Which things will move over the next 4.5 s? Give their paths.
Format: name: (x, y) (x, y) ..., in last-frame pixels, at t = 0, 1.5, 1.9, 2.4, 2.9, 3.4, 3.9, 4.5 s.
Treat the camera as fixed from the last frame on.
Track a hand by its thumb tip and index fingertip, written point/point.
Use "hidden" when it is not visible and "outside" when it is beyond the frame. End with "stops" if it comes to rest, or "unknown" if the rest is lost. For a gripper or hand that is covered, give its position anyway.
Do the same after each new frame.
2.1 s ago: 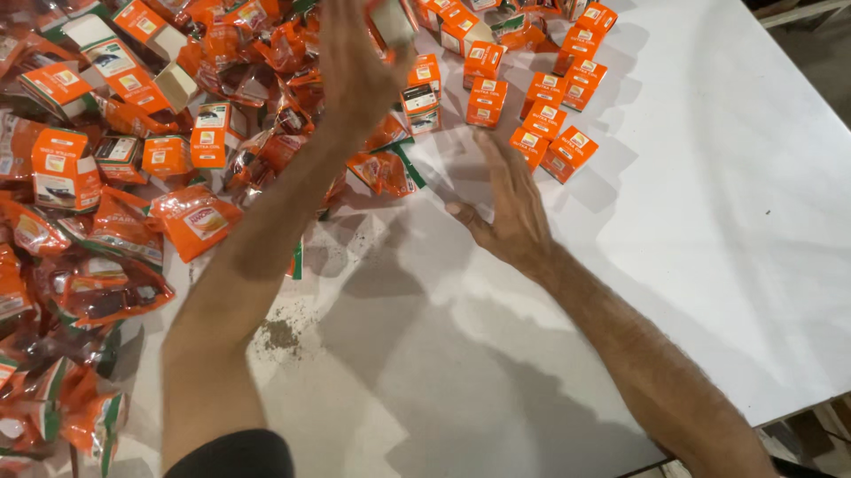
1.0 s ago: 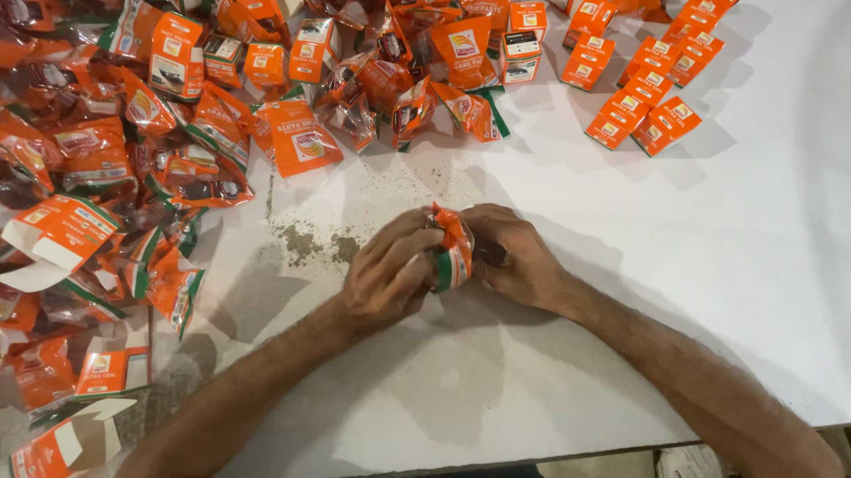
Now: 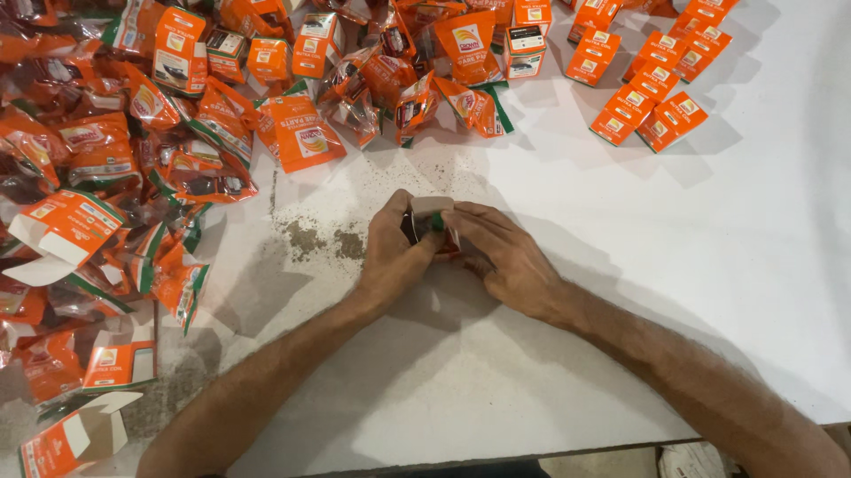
small orange carton: (432, 228) (464, 222) (584, 77) stops
small orange carton: (66, 234) (66, 234) (98, 208) (463, 227) (450, 244) (460, 245) (454, 244) (439, 236)
orange and green plastic pouch: (302, 130) (302, 130) (302, 130) (339, 172) (376, 214) (446, 248) (446, 244) (434, 235)
left hand: (439, 230)/(427, 223) (432, 270)/(440, 235) (146, 204)/(80, 177) (340, 154)/(346, 100) (376, 226)/(363, 204) (448, 269)/(443, 239) (443, 242)/(425, 208) (426, 241)/(451, 220)
right hand: (465, 265)/(448, 210) (480, 253)/(460, 194) (447, 251)/(452, 191) (459, 256)/(466, 195) (449, 276)/(456, 220) (468, 268)/(456, 232) (465, 273)/(454, 224) (473, 272)/(450, 225)

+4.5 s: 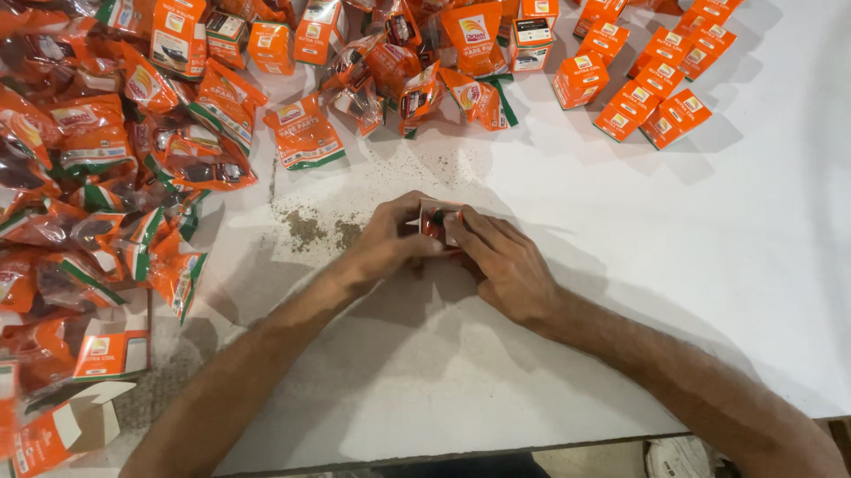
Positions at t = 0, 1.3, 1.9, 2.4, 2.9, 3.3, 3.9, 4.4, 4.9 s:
small orange carton: (440, 228) (457, 231) (447, 235) (576, 107) (609, 102) stops
small orange carton: hidden hidden hidden hidden hidden outside (468, 199) (459, 221) (456, 227)
orange and green plastic pouch: (358, 105) (358, 105) (358, 105) (358, 105) (358, 105) (363, 106) (369, 108) (394, 203) (457, 231)
small orange carton: (674, 118) (674, 118) (674, 118) (689, 113) (729, 123) stops
left hand: (427, 234)/(452, 213) (437, 255)/(443, 240) (432, 262)/(440, 228) (439, 240)/(443, 216) outside outside (379, 152)/(388, 108) (387, 209)/(392, 177) (452, 244)/(454, 228)
right hand: (473, 266)/(451, 218) (468, 257)/(477, 219) (461, 267)/(456, 195) (569, 130)/(591, 77) (523, 162)/(536, 113) (536, 142)/(624, 74) (466, 228)/(473, 159) (462, 255)/(466, 205) (469, 254)/(463, 215)

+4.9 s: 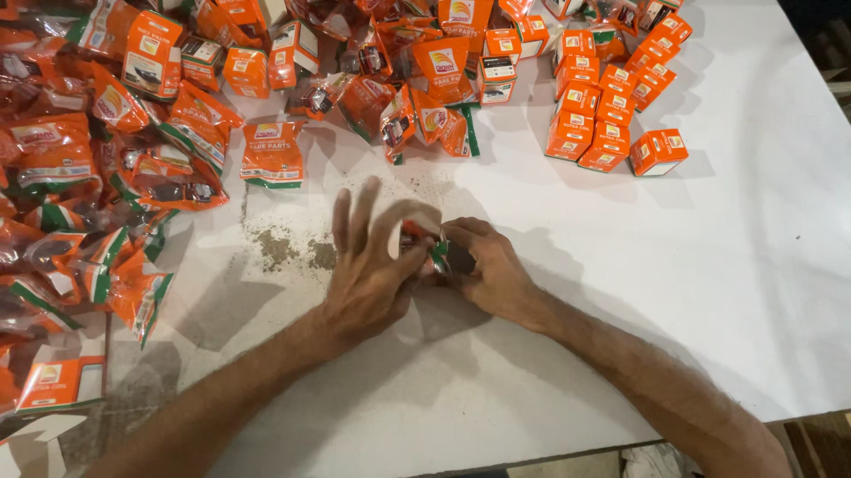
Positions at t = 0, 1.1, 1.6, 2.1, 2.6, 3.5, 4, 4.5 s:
small orange carton: (428, 247) (422, 252) (427, 254) (429, 249) (571, 133) (582, 132) stops
small orange carton: (496, 80) (496, 80) (496, 80) (496, 80) (504, 89) (475, 171) (425, 247) (426, 238)
orange and green plastic pouch: (273, 153) (273, 153) (273, 153) (273, 153) (273, 153) (273, 153) (317, 180) (416, 248)
left hand: (424, 262)/(426, 247) (405, 236)/(407, 239) (422, 284)/(430, 250) (430, 302)/(427, 261) (513, 93)/(521, 66) (426, 212)/(447, 158) (325, 194)/(315, 155) (412, 272)/(412, 250)
right hand: (441, 273)/(435, 235) (434, 274)/(423, 242) (441, 273)/(454, 238) (441, 278)/(438, 218) (560, 151)/(592, 108) (474, 214)/(488, 162) (448, 279)/(439, 230) (450, 283)/(436, 224)

